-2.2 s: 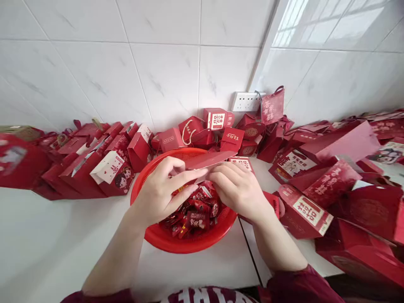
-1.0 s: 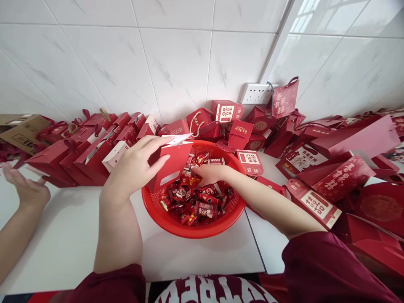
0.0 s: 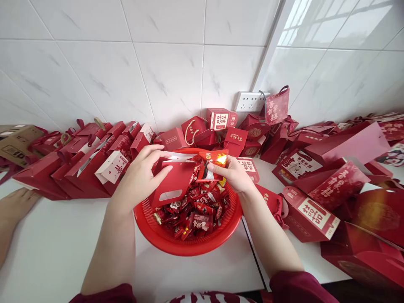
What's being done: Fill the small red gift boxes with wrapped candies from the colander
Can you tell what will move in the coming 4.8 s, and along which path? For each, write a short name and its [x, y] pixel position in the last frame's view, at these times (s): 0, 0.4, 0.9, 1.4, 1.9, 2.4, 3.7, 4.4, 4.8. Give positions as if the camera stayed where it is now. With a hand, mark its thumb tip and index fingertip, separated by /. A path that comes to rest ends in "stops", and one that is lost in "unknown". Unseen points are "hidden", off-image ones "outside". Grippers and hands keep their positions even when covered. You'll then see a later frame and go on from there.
small red gift box with a slot window: [173, 178] [182, 176] [184, 181] [184, 186] [181, 196] [183, 198] [187, 190] [183, 195] [182, 198]
orange-red snack packet with a cartoon couple: [212, 166] [207, 172] [210, 177] [207, 181] [200, 177] [200, 173] [226, 163] [206, 173] [204, 172]
left hand: [169, 166]/[172, 158] [203, 189]/[186, 193] [204, 191]/[196, 195] [203, 186]/[204, 182] [199, 178]/[198, 176] [197, 177]/[193, 180] [176, 200]/[185, 172] [186, 188]/[188, 176] [178, 184]/[187, 191]
right hand: [208, 167]/[206, 160] [202, 176]/[197, 168] [209, 166]/[202, 171] [205, 172]/[204, 180] [204, 173]/[196, 175] [203, 175]/[196, 171] [223, 170]/[222, 160] [205, 181]/[197, 176] [201, 179]/[193, 182]

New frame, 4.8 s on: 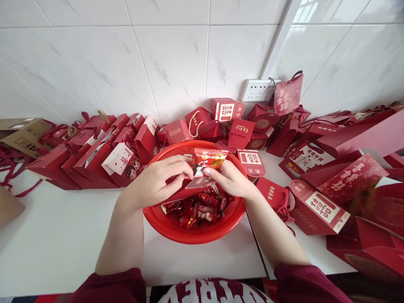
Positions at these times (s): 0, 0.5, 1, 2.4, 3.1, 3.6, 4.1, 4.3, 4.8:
small red gift box with a slot window: [186, 189] [191, 185] [185, 184] [180, 185] [182, 184] [184, 186] [178, 183] [176, 187] [182, 174]
orange-red snack packet with a cartoon couple: [208, 163] [209, 161] [198, 171] hidden hidden hidden hidden hidden hidden
left hand: [182, 175]/[190, 182] [182, 185]/[192, 185] [178, 177]/[188, 175] [178, 196]/[188, 152] [181, 196]/[193, 159] [184, 202]/[195, 164] [170, 178]/[156, 192] [171, 187]/[170, 195] [181, 188]/[186, 166]
right hand: [205, 171]/[196, 173] [205, 171]/[197, 171] [205, 175]/[198, 173] [184, 190]/[183, 194] unknown

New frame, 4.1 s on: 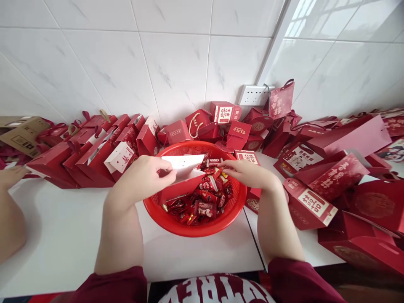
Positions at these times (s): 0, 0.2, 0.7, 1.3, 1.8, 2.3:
small red gift box with a slot window: [182, 178] [180, 182] [185, 170] [178, 171] [183, 154] [188, 160]
left hand: [174, 174]/[161, 186] [175, 181]/[174, 189] [185, 182]/[189, 163] [174, 185]/[188, 159] [178, 169]/[182, 150] [184, 173]/[190, 154]
right hand: [225, 170]/[217, 168] [223, 170]/[217, 171] [221, 180]/[212, 164] [220, 173]/[211, 166] [216, 176]/[210, 178] [210, 177]/[206, 177]

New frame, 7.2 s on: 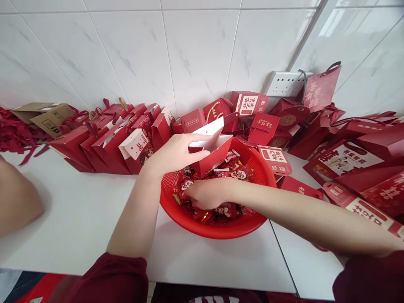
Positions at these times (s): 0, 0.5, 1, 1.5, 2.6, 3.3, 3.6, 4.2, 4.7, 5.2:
small red gift box with a slot window: [211, 149] [212, 150] [210, 145] [217, 164] [212, 158] [193, 141] [200, 150] [202, 151] [207, 157] [212, 161]
red, pink and black wrapped candy: hidden hidden hidden hidden hidden hidden hidden hidden [248, 138] [272, 120]
left hand: [208, 153]/[216, 137] [204, 157]/[217, 141] [204, 154]/[213, 135] [214, 166]/[223, 146] [207, 148]/[218, 135] [190, 131]/[186, 114] [200, 139]/[201, 127] [201, 151]/[207, 131] [205, 154]/[213, 137] [211, 152]/[207, 168]
right hand: [198, 202]/[195, 205] [189, 203]/[180, 194] [209, 184]/[200, 187] [261, 133]/[256, 113] [256, 134]/[247, 129] [244, 165]/[234, 162] [240, 180]/[235, 178] [244, 186]/[238, 186] [258, 137]/[247, 131] [266, 133]/[268, 124]

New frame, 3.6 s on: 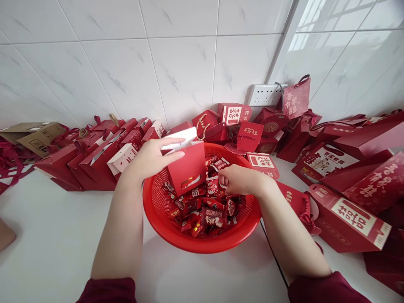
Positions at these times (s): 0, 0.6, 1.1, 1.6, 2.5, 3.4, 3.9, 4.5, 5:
small red gift box with a slot window: [187, 163] [189, 164] [194, 169] [196, 174] [184, 165] [193, 181] [190, 177] [167, 132] [190, 151]
red, pink and black wrapped candy: hidden hidden [229, 150] [246, 134] [244, 147] hidden hidden hidden hidden
left hand: [185, 153]/[186, 140] [187, 164]/[193, 144] [191, 167]/[198, 150] [194, 166]/[194, 181] [184, 180]/[190, 155] [204, 183]/[214, 154] [190, 161]/[196, 143] [150, 126]/[147, 114] [177, 140]/[180, 128]
right hand: [230, 189]/[225, 187] [234, 195]/[229, 196] [237, 149]/[228, 143] [241, 146]/[244, 137] [247, 157]/[257, 142] [209, 169]/[203, 168] [212, 167]/[213, 135] [229, 173]/[226, 172] [220, 172]/[211, 164]

